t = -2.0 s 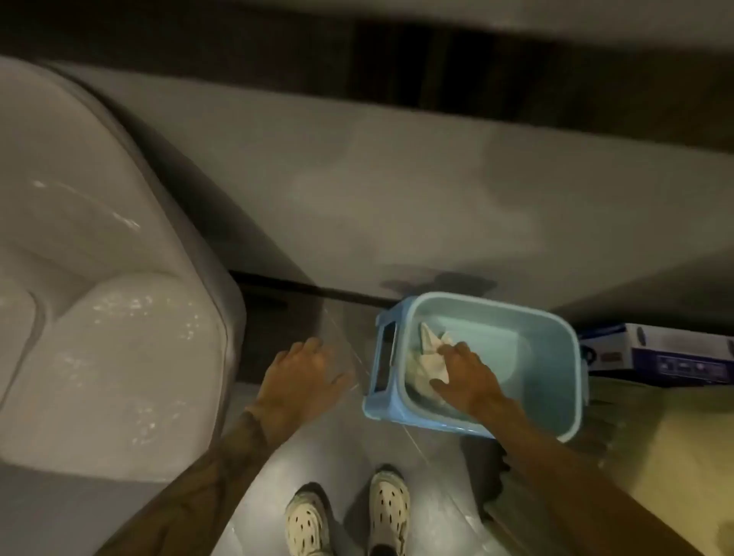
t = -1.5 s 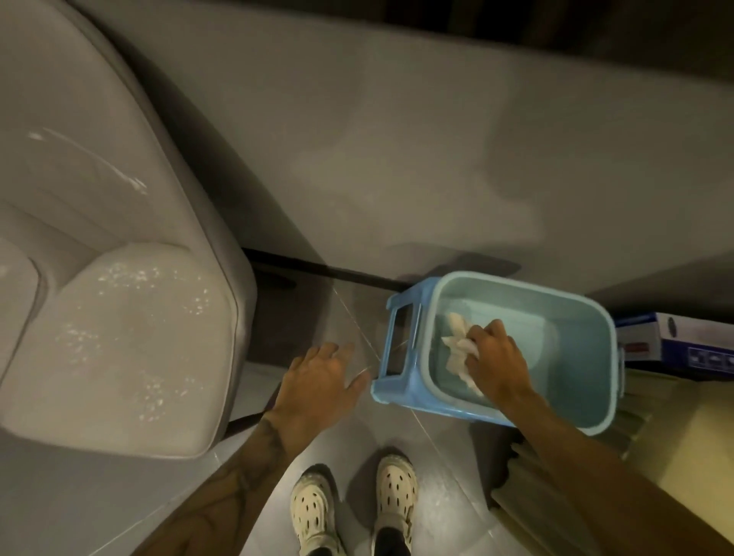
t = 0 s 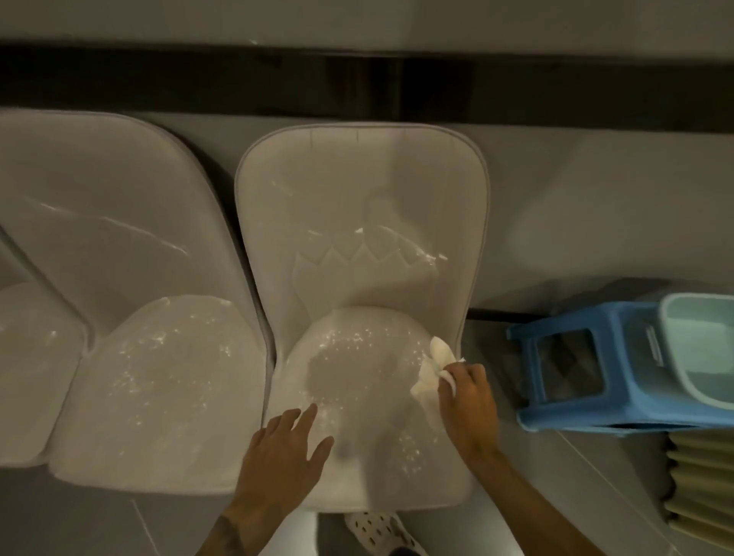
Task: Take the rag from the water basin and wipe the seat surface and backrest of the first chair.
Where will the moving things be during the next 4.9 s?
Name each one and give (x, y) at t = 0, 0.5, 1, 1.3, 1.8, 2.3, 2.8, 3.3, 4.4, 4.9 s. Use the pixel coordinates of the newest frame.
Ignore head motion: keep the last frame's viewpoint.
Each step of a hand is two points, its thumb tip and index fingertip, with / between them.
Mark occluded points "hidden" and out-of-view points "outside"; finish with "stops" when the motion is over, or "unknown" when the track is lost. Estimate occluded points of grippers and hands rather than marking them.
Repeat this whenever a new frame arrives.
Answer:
white rag: (432, 376) (405, 373) (406, 367) (405, 359) (398, 353) (385, 364) (401, 351) (401, 336) (376, 343) (397, 342)
left hand: (329, 430)/(313, 394) (306, 411)/(301, 393) (297, 386)/(292, 367) (298, 384)/(296, 368) stops
right hand: (443, 379)/(444, 376) (414, 383)/(422, 368) (407, 373)/(421, 361) (413, 360)/(424, 355) (400, 354)/(412, 348) (387, 363)/(397, 361) (403, 351)/(412, 348) (406, 337)/(419, 334) (379, 345)/(388, 341) (402, 344)/(412, 339)

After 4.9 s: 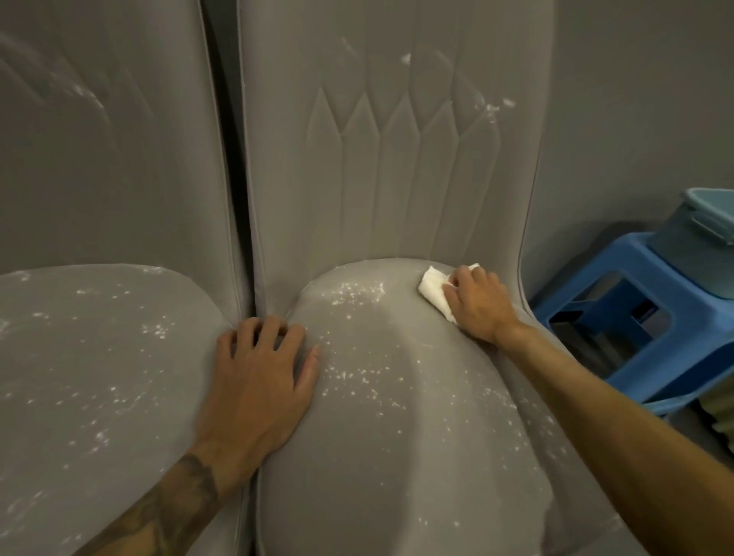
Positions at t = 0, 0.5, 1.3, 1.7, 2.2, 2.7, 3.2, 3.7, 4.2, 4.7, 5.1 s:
white rag: (439, 290) (436, 309) (475, 326) (494, 336) (500, 361) (509, 356) (505, 361) (518, 383) (532, 360) (526, 390) (508, 407)
left hand: (309, 353)/(298, 347) (309, 354)/(298, 348) (311, 356)/(295, 349) (311, 356)/(296, 351) (312, 356)/(294, 348) (324, 355)/(302, 349) (320, 364)/(307, 341) (316, 373)/(305, 339) (313, 369)/(304, 342) stops
right hand: (451, 284)/(458, 283) (446, 301)/(454, 300) (484, 319)/(490, 316) (501, 331)/(508, 330) (511, 355)/(512, 356) (515, 351)/(516, 349) (514, 355)/(516, 356) (525, 377)/(527, 378) (539, 353)/(541, 356) (537, 384)/(539, 387) (519, 403)/(521, 402)

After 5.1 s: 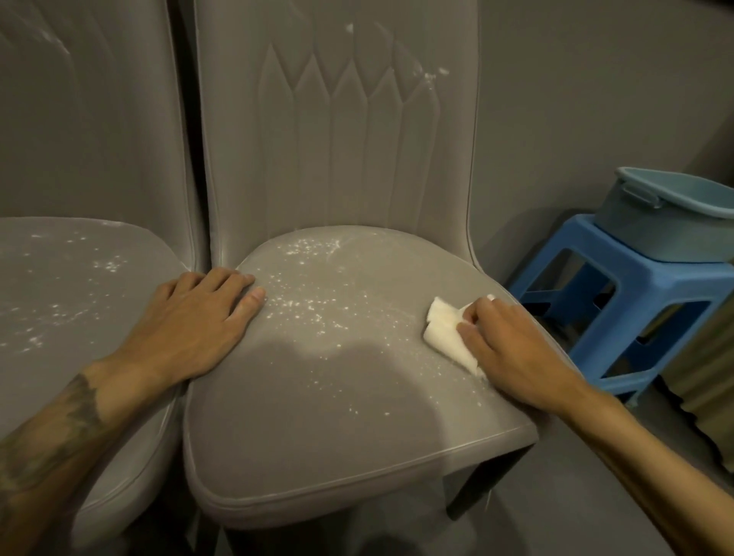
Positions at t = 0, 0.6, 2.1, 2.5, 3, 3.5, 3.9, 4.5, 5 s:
white rag: (450, 332) (426, 287) (326, 282) (341, 295) (373, 317) (423, 307) (440, 317) (421, 345) (382, 380)
right hand: (458, 325)/(462, 328) (434, 277)/(440, 281) (338, 274)/(344, 274) (351, 288)/(357, 286) (382, 309)/(388, 308) (434, 296)/(438, 299) (448, 306)/(453, 310) (435, 336)/(436, 340) (402, 371)/(401, 372)

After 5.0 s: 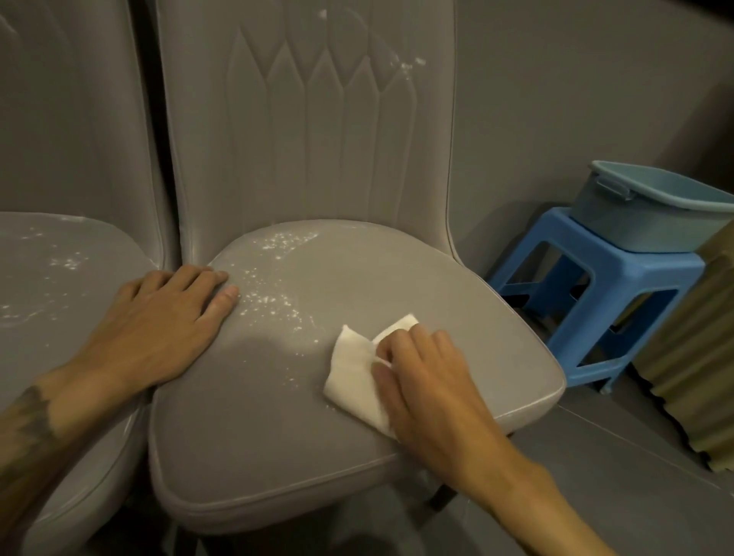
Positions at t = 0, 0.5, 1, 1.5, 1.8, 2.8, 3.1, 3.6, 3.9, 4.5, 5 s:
white rag: (360, 375) (318, 390) (338, 330) (308, 319) (306, 294) (293, 259) (359, 231) (308, 229) (288, 237) (231, 256) (222, 289)
left hand: (228, 287)/(227, 276) (229, 288)/(228, 278) (230, 288)/(229, 276) (225, 285)/(220, 277) (214, 292)/(212, 279) (202, 307)/(199, 298) (205, 293)/(210, 284) (206, 294)/(211, 288) (207, 291)/(210, 287) (179, 298)/(185, 289) (164, 300)/(186, 284)
right hand: (380, 365)/(380, 366) (336, 371)/(339, 373) (349, 315)/(358, 316) (319, 306)/(329, 305) (319, 281)/(328, 282) (307, 253)/(315, 253) (374, 227)/(388, 224) (321, 220)/(332, 221) (299, 228)/(308, 227) (238, 244)/(249, 241) (231, 277)/(240, 275)

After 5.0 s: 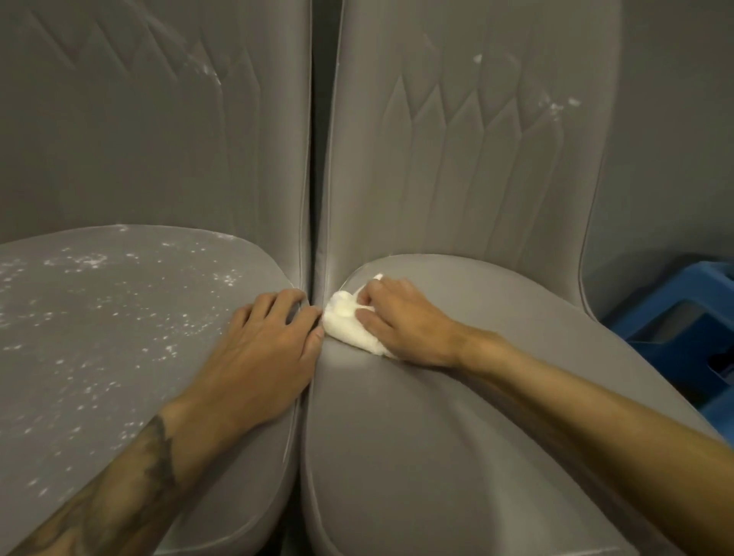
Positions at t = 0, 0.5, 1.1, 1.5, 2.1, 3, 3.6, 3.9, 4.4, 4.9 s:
white rag: (350, 319) (391, 333) (366, 340) (364, 300) (333, 316) (319, 326) (314, 399) (312, 409) (339, 508) (331, 527)
left hand: (317, 329)/(322, 311) (313, 331)/(315, 316) (311, 326)/(318, 312) (311, 324)/(319, 311) (306, 326)/(315, 316) (279, 327)/(300, 307) (284, 327)/(302, 306) (291, 319)/(305, 306) (322, 341)/(326, 324) (313, 357)/(321, 324)
right hand: (362, 309)/(366, 306) (405, 324)/(406, 321) (382, 328)/(386, 324) (379, 289)/(385, 286) (340, 302)/(344, 304) (324, 314)/(328, 311) (321, 380)/(326, 374) (318, 391)/(323, 386) (351, 477)/(355, 472) (345, 498)/(353, 486)

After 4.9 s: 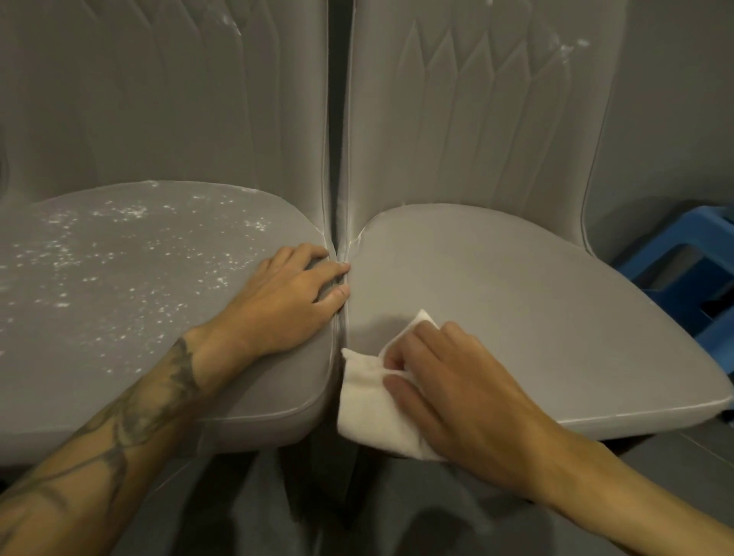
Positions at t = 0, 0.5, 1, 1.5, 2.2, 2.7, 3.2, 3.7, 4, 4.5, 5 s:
white rag: (377, 398) (359, 398) (356, 417) (403, 433) (534, 411) (519, 418) (591, 411) (671, 376) (623, 347) (530, 247) (455, 203)
left hand: (347, 283)/(349, 259) (344, 286)/(348, 259) (351, 288)/(352, 262) (367, 289)/(363, 269) (408, 297)/(398, 288) (473, 357)/(462, 336) (471, 362)/(462, 341) (473, 359)/(464, 341) (412, 298)/(403, 289) (380, 271)/(371, 266) (368, 270)/(368, 265)
right hand: (389, 373)/(392, 373) (370, 372)/(379, 372) (365, 393)/(376, 392) (417, 404)/(432, 411) (541, 394)/(546, 407) (526, 401)/(530, 410) (601, 398)/(603, 409) (681, 358)/(679, 376) (628, 324)/(632, 344) (550, 248)/(555, 241) (469, 201)/(475, 203)

